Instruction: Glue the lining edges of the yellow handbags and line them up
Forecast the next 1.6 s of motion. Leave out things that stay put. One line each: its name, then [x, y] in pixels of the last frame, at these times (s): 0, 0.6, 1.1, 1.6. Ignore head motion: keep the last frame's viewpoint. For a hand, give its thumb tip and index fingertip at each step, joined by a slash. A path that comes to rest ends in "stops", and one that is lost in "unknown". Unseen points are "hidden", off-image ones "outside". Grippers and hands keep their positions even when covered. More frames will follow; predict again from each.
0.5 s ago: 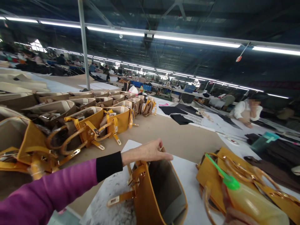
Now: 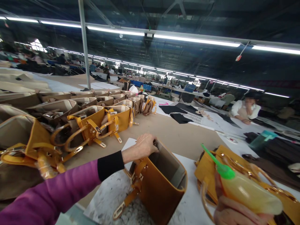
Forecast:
glue bottle with green nozzle: hidden [198, 150] [201, 150] [224, 177]
left hand: [157, 153]/[155, 146] [157, 154]/[154, 151] [154, 149]/[152, 148] [161, 146]/[161, 144]

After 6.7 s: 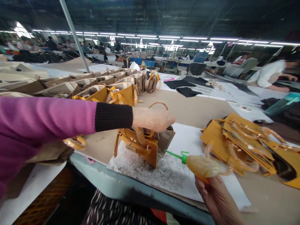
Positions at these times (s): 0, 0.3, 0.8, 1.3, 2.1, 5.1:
glue bottle with green nozzle: [202, 167] [193, 167] [185, 167] [185, 172] [186, 182] [182, 199]
yellow handbag: hidden [150, 145] [143, 148] [139, 157] [134, 165] [134, 166]
right hand: [208, 170]/[205, 164] [196, 170]/[193, 160] [190, 169]/[187, 162] [190, 175]/[186, 168] [191, 183]/[189, 176] [189, 204]/[183, 211]

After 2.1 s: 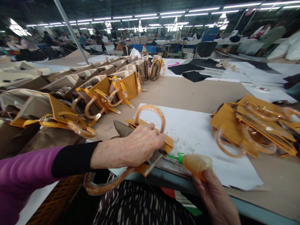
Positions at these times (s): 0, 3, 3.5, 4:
glue bottle with green nozzle: [196, 164] [193, 180] [195, 179] [197, 177]
right hand: [202, 166]/[199, 159] [201, 184]/[193, 190] unknown

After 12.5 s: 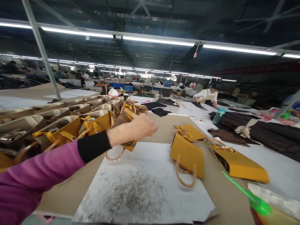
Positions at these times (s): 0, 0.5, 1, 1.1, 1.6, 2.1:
glue bottle with green nozzle: hidden hidden hidden [248, 184] [197, 152] [183, 142]
yellow handbag: [127, 125] [160, 162] [161, 161] [161, 161] [156, 174] [154, 172]
left hand: [148, 130]/[148, 134] [145, 220]/[146, 223] [163, 167]/[164, 167] [160, 164]/[161, 167] [158, 177]/[155, 176] [153, 173]/[151, 171]

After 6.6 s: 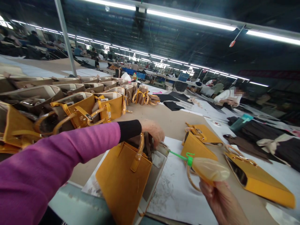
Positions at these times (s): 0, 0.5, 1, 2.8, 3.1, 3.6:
glue bottle with green nozzle: [209, 170] [202, 173] [199, 185] [185, 176] [177, 170] [172, 171]
yellow handbag: hidden hidden [132, 178] [139, 150] [137, 153] [133, 161]
right hand: [213, 174]/[207, 166] [206, 177]/[202, 173] [202, 187]/[199, 185] [192, 179]/[190, 170] [180, 172]/[179, 168] [175, 172]/[173, 168]

